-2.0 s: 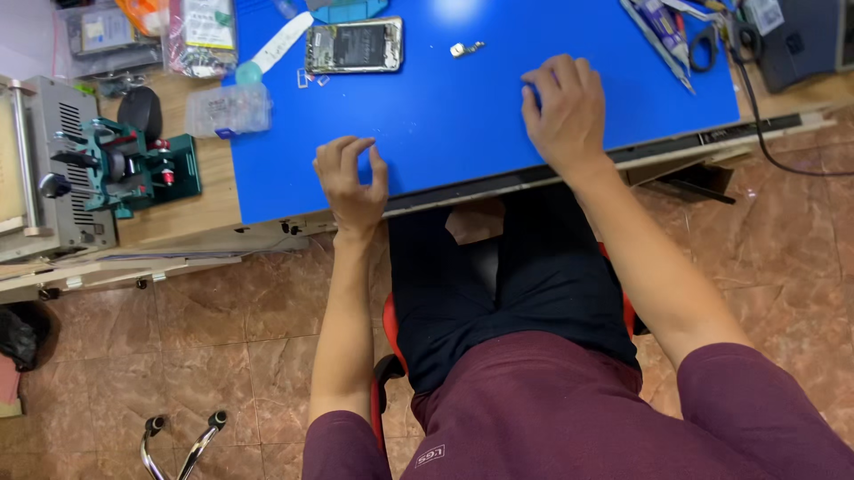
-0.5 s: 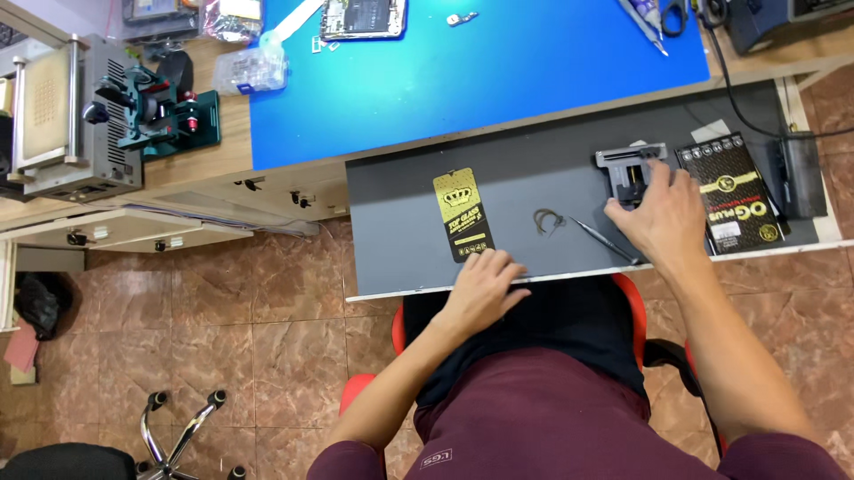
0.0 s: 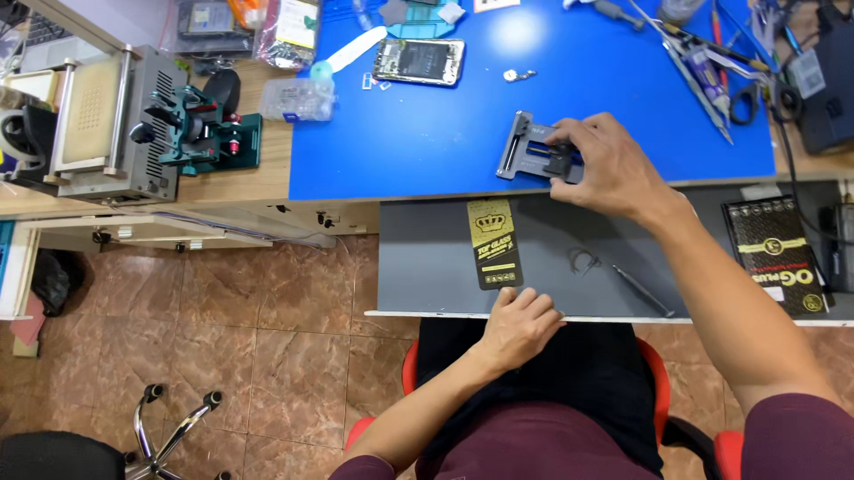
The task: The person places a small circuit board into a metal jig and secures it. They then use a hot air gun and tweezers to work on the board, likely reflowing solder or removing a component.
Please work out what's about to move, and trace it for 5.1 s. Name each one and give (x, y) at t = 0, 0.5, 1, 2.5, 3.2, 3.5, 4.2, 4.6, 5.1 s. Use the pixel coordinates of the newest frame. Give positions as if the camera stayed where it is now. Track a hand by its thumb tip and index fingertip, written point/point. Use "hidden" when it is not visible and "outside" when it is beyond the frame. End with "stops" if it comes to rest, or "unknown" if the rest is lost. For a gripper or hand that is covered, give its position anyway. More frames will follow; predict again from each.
grey metal jig: (544, 151) (534, 128) (534, 128) (512, 103) (511, 106) stops
small circuit board: (518, 75) (518, 75) (478, 96) (505, 82) (502, 80) (498, 80) (497, 81) (498, 79) (501, 74)
grey sliding desk drawer: (607, 256) (603, 206) (584, 206) stops
left hand: (567, 316)/(549, 319) (567, 218)/(563, 208) (469, 98)/(465, 81) (490, 91)/(475, 92) (490, 98)/(473, 102) (492, 95)/(476, 99) (488, 100)/(478, 98) (483, 102)/(481, 95) (482, 108)/(481, 106)
right hand: (557, 187)/(549, 142) (537, 75)/(530, 62) (494, 93)/(494, 85) (519, 77)/(520, 71) (514, 76)/(515, 70) stops

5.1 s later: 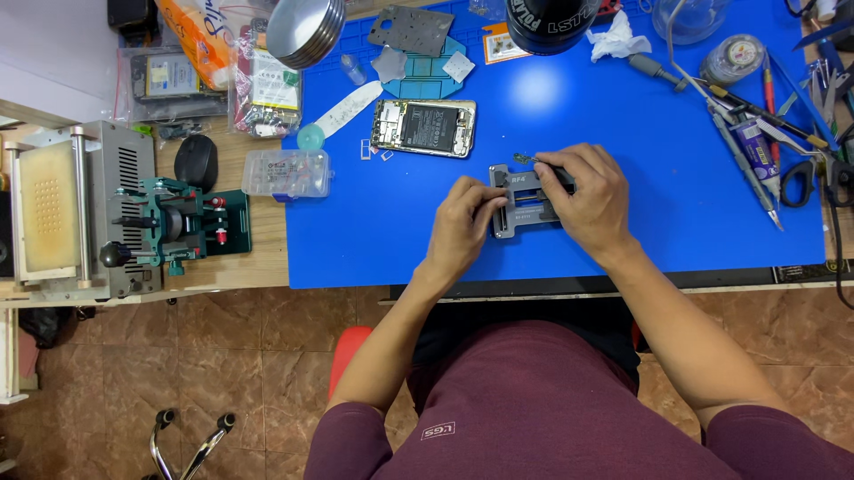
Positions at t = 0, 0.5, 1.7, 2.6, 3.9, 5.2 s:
small circuit board: (524, 157) (523, 158) (525, 161) (554, 147) stops
crumpled white tissue: (618, 39) (618, 39) (618, 39) (578, 76) hidden (508, 200)
left hand: (505, 198)/(503, 192) (505, 207)/(504, 200) (495, 205)/(499, 193) (485, 193)/(484, 172) (519, 226)/(490, 162) (519, 247)/(480, 157)
right hand: (541, 161)/(539, 157) (541, 161)/(538, 158) (539, 163)/(539, 160) (591, 83)/(585, 76) unknown

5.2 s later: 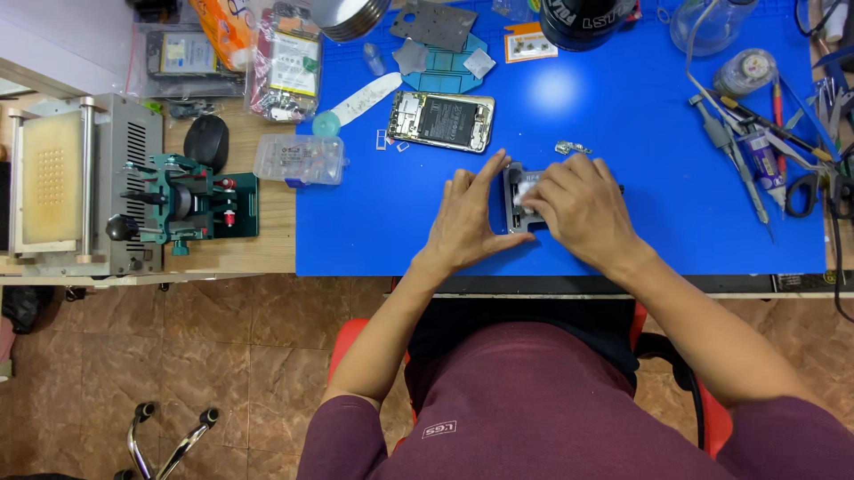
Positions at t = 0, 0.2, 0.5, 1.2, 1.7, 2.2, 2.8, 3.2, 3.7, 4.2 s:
crumpled white tissue: (526, 193) (523, 181) (532, 188) (544, 208) (533, 195) (523, 233) (557, 154) (665, 88) stops
left hand: (532, 242)/(499, 150) (531, 241)/(501, 149) (534, 245)/(503, 153) (511, 216)/(511, 205) (510, 208)/(520, 165) (507, 241)/(512, 151) (513, 243)/(512, 152) (526, 198)/(504, 183) (519, 182)/(503, 186) (515, 179)/(502, 178)
right hand: (522, 195)/(538, 193) (521, 191)/(537, 189) (530, 199)/(546, 195) (545, 217)/(545, 213) (531, 203)/(531, 200) (518, 233)/(526, 230) (546, 156)/(553, 155) (594, 144)/(598, 138) (556, 232)/(560, 168) (535, 225)/(556, 177)

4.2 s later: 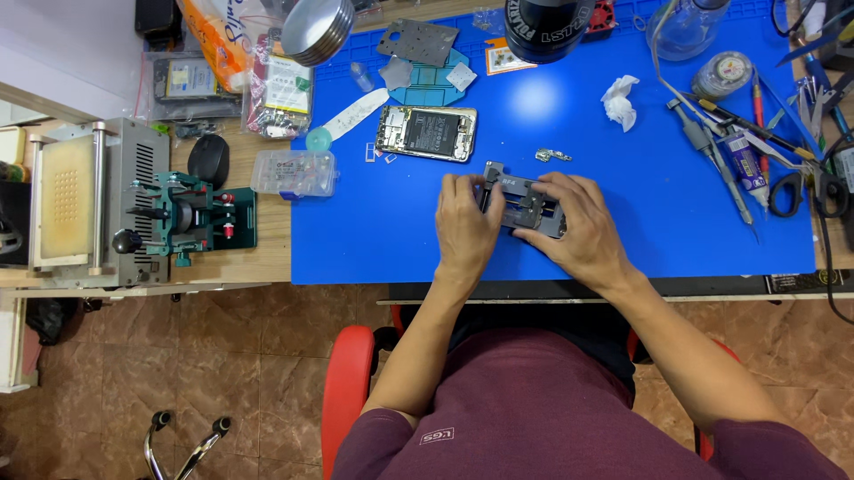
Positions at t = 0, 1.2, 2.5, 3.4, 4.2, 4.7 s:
small circuit board: (552, 155) (549, 154) (535, 90) (535, 93) stops
left hand: (496, 188)/(483, 188) (497, 189)/(485, 187) (496, 193)/(484, 188) (522, 108)/(523, 92) (516, 103)/(518, 98) (515, 107)/(515, 102)
right hand: (517, 233)/(534, 185) (565, 157)/(571, 152) (555, 89)/(561, 91) (548, 85)/(553, 86) (550, 91)/(552, 88) (548, 100)/(548, 93)

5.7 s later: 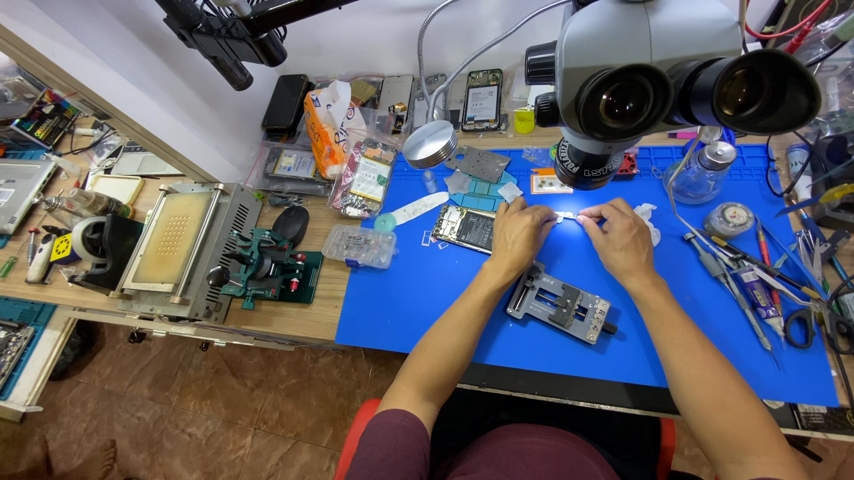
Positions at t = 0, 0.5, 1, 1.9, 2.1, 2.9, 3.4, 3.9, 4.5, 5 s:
grey metal jig: (560, 304) (560, 304) (560, 304) (560, 304) (560, 304) (560, 304) (566, 301) (574, 288) stops
small circuit board: (566, 216) (567, 215) (568, 215) (568, 217) (568, 217) (566, 281) (552, 299) (564, 291) (566, 269) (558, 285)
left hand: (554, 222)/(553, 219) (555, 221)/(554, 218) (556, 219)/(555, 218) (556, 217)/(556, 216) (556, 217)/(556, 216) (538, 283)/(541, 247) (536, 328)/(542, 253) (543, 284)/(536, 277) (543, 294)/(541, 288) (542, 274)/(542, 265)
right hand: (581, 219)/(584, 216) (583, 217)/(585, 214) (584, 216)/(586, 214) (585, 214)/(586, 213) (584, 215)/(586, 213) (577, 263)/(573, 259) (574, 331)/(577, 275) (564, 302)/(569, 286) (567, 282)/(571, 269) (562, 294)/(563, 282)

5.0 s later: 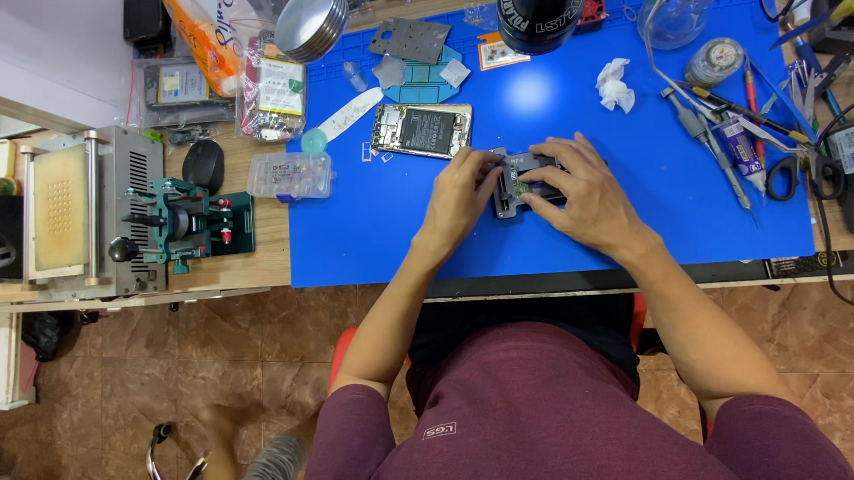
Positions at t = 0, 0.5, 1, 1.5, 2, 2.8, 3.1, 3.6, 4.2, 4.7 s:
left hand: (500, 170)/(499, 159) (496, 168)/(494, 161) (493, 173)/(497, 161) (491, 190)/(494, 158) (493, 192)/(495, 159) (515, 201)/(511, 165) stops
right hand: (524, 191)/(524, 176) (525, 190)/(523, 175) (522, 192)/(521, 178) (523, 195)/(522, 182) (522, 195)/(520, 181) (552, 176)/(550, 153) (581, 198)/(609, 178) (576, 196)/(609, 183) (571, 194)/(608, 168) (572, 194)/(608, 173)

